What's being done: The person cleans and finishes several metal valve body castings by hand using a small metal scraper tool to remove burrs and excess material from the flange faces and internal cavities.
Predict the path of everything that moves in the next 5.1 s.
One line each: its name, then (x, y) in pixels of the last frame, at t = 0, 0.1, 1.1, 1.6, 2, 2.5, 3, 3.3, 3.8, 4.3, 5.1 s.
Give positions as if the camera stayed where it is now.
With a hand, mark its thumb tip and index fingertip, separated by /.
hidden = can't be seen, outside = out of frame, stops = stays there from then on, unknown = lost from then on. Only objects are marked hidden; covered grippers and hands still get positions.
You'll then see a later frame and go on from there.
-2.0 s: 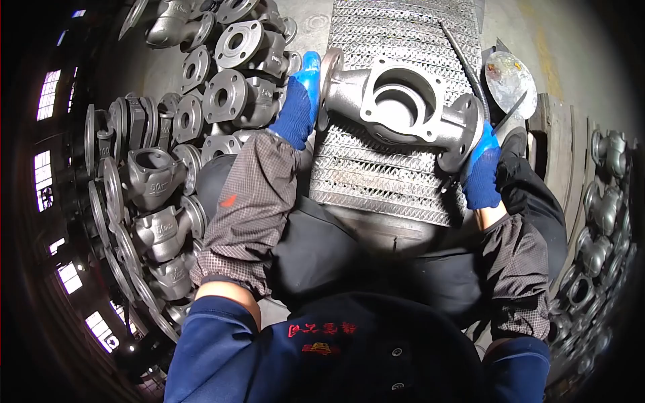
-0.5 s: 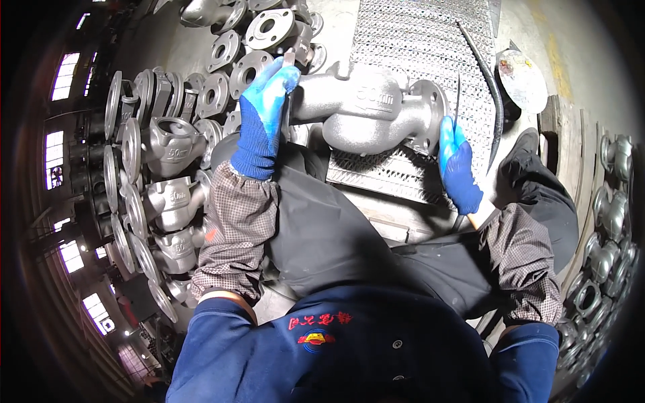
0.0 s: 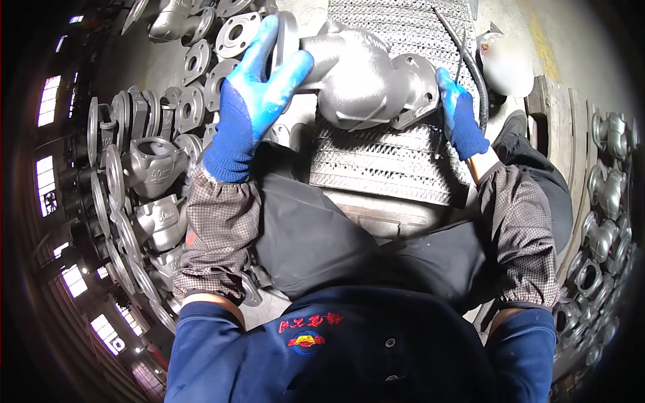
grey flanged valve body casting: (355, 79) (355, 73) (330, 82) (334, 93) (338, 102) (331, 94) (305, 130) (318, 136) (397, 110) (420, 113) (355, 133)
thin metal scraper tool: (458, 79) (451, 85) (450, 93) (442, 91) (449, 99) (457, 84) (383, 99) (401, 80) (486, 80) (511, 87) (426, 93)
left hand: (308, 58)/(271, 28) (306, 56)/(272, 21) (303, 95)/(269, 32) (274, 85)/(248, 59) (269, 69)/(257, 45) (250, 74)/(259, 51) (259, 73)/(286, 54) (292, 80)/(300, 66) (361, 90)/(360, 73) (388, 70)/(391, 73) (307, 75)/(335, 65)
right hand: (442, 70)/(428, 80) (440, 75)/(423, 91) (436, 81)/(417, 89) (431, 80)/(418, 97) (429, 88)/(422, 106) (441, 64)/(421, 73) (352, 108)/(346, 67) (369, 108)/(352, 75) (462, 77)/(454, 57) (486, 76)/(467, 55) (389, 104)/(384, 105)

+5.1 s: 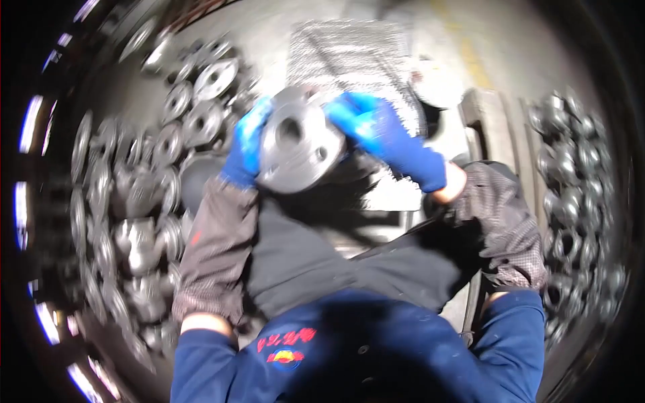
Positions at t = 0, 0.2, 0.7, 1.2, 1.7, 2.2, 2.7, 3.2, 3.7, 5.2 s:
grey flanged valve body casting: (302, 141) (335, 158) (525, 108) (540, 102) (534, 111) (530, 105) (525, 97) stops
grey flanged valve body casting: (214, 123) (214, 123) (214, 123) (214, 123) (214, 123) (214, 123) (195, 132) (224, 128) (198, 127) (218, 104)
thin metal scraper tool: (351, 105) (380, 113) (558, 125) (559, 127) (538, 122) (514, 117) (391, 73) (377, 76) (332, 87) (364, 84)
left hand: (266, 107)/(286, 99) (287, 114)/(312, 120) (500, 59)/(490, 68) (539, 73)/(535, 73) (490, 135)/(491, 131) (280, 134)/(274, 133) (232, 129)/(203, 115) (222, 132)/(220, 133) (201, 115)/(197, 82) (260, 114)/(244, 87)
right hand: (324, 116)/(322, 122) (365, 127)/(357, 132) (540, 113)/(534, 113) (560, 99)/(557, 100) (559, 122)/(560, 120) (520, 81)/(511, 81) (369, 60)/(359, 80) (357, 67)/(350, 91) (314, 81)/(311, 103) (344, 77)/(339, 102)

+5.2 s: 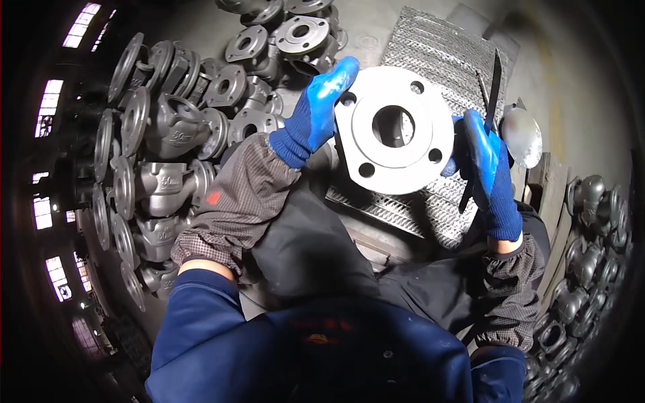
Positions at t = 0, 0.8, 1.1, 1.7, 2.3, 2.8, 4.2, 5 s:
grey flanged valve body casting: (395, 133) (443, 177) (435, 170) (415, 173) (408, 142) (374, 133) (366, 140) (373, 149)
thin metal scraper tool: (486, 131) (525, 172) (518, 169) (484, 154) (476, 183) (462, 168) (455, 174) (456, 169)
left hand: (367, 103)/(362, 66) (424, 141)/(429, 111) (407, 139)/(411, 96) (404, 213)/(421, 144) (352, 140)/(359, 74) (307, 136)/(306, 87) (324, 101)/(305, 75) (317, 100)/(311, 81)
right hand: (473, 115)/(452, 131) (495, 170)/(495, 150) (487, 172)/(489, 149) (482, 136)/(453, 132) (481, 157)/(465, 164) (453, 159)/(444, 155) (446, 159)/(423, 156) (449, 154)/(427, 157)

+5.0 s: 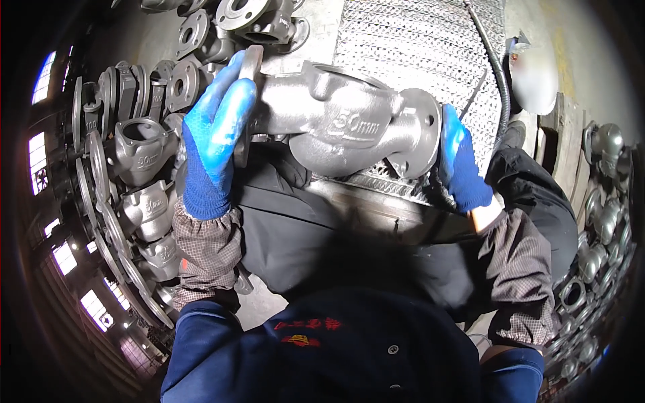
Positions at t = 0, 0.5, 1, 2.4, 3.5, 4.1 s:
grey flanged valve body casting: (345, 121) (348, 104) (353, 104) (364, 98) stops
thin metal scraper tool: (459, 123) (463, 124) (466, 147) (444, 118) (464, 119) (487, 141)
left hand: (249, 87)/(244, 60) (266, 80)/(256, 41) (262, 74)/(256, 42) (311, 56)/(278, 19) (317, 55)/(283, 16) (324, 56)/(288, 17)
right hand: (448, 106)/(422, 111) (456, 109)/(436, 115) (454, 116)/(443, 122) (445, 130)/(440, 102) (479, 140)/(462, 104) (486, 129)/(457, 94)

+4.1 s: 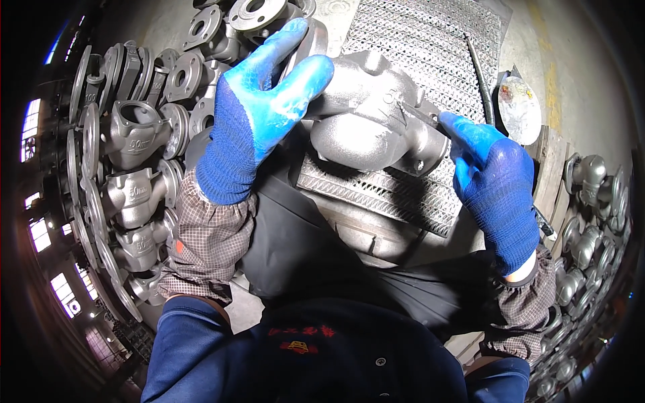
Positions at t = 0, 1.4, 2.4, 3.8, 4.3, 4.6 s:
grey flanged valve body casting: (363, 113) (361, 111) (345, 115) (363, 90) (347, 120) (369, 104)
thin metal scraper tool: (470, 161) (445, 117) (489, 108) (434, 152) (438, 179) (445, 166)
left hand: (332, 68)/(304, 27) (310, 65)/(292, 31) (270, 73)/(267, 39) (280, 74)/(272, 30) (254, 79)/(260, 48) (313, 93)/(296, 31)
right hand: (469, 150)/(446, 117) (442, 131)/(450, 102) (477, 109)/(471, 98) (445, 122)/(421, 120) (443, 145)/(417, 150) (459, 134)/(433, 129)

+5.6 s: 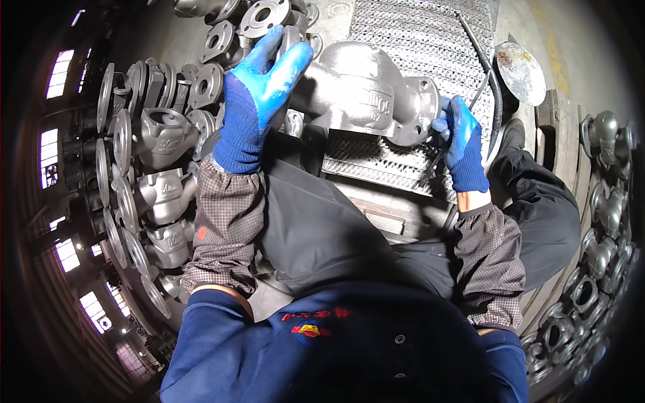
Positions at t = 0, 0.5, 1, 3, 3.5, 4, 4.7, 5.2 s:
grey flanged valve body casting: (353, 89) (380, 92) (394, 115) (420, 100) (365, 120) (360, 119) (382, 111) (377, 99)
thin metal scraper tool: (462, 125) (518, 65) (467, 91) (519, 111) (460, 124) (460, 127) (468, 116) (480, 108)
left hand: (302, 63)/(298, 36) (359, 54)/(325, 17) (403, 165)/(429, 118) (338, 58)/(345, 53) (286, 107)/(291, 83) (286, 104)/(285, 77) (320, 79)/(316, 49) (317, 65)/(301, 31)
right hand: (459, 97)/(440, 102) (508, 40)/(479, 46) (452, 66)/(434, 94) (497, 99)/(499, 82) (433, 133)/(438, 112) (434, 133)/(435, 115) (447, 101)/(447, 90) (463, 101)/(456, 104)

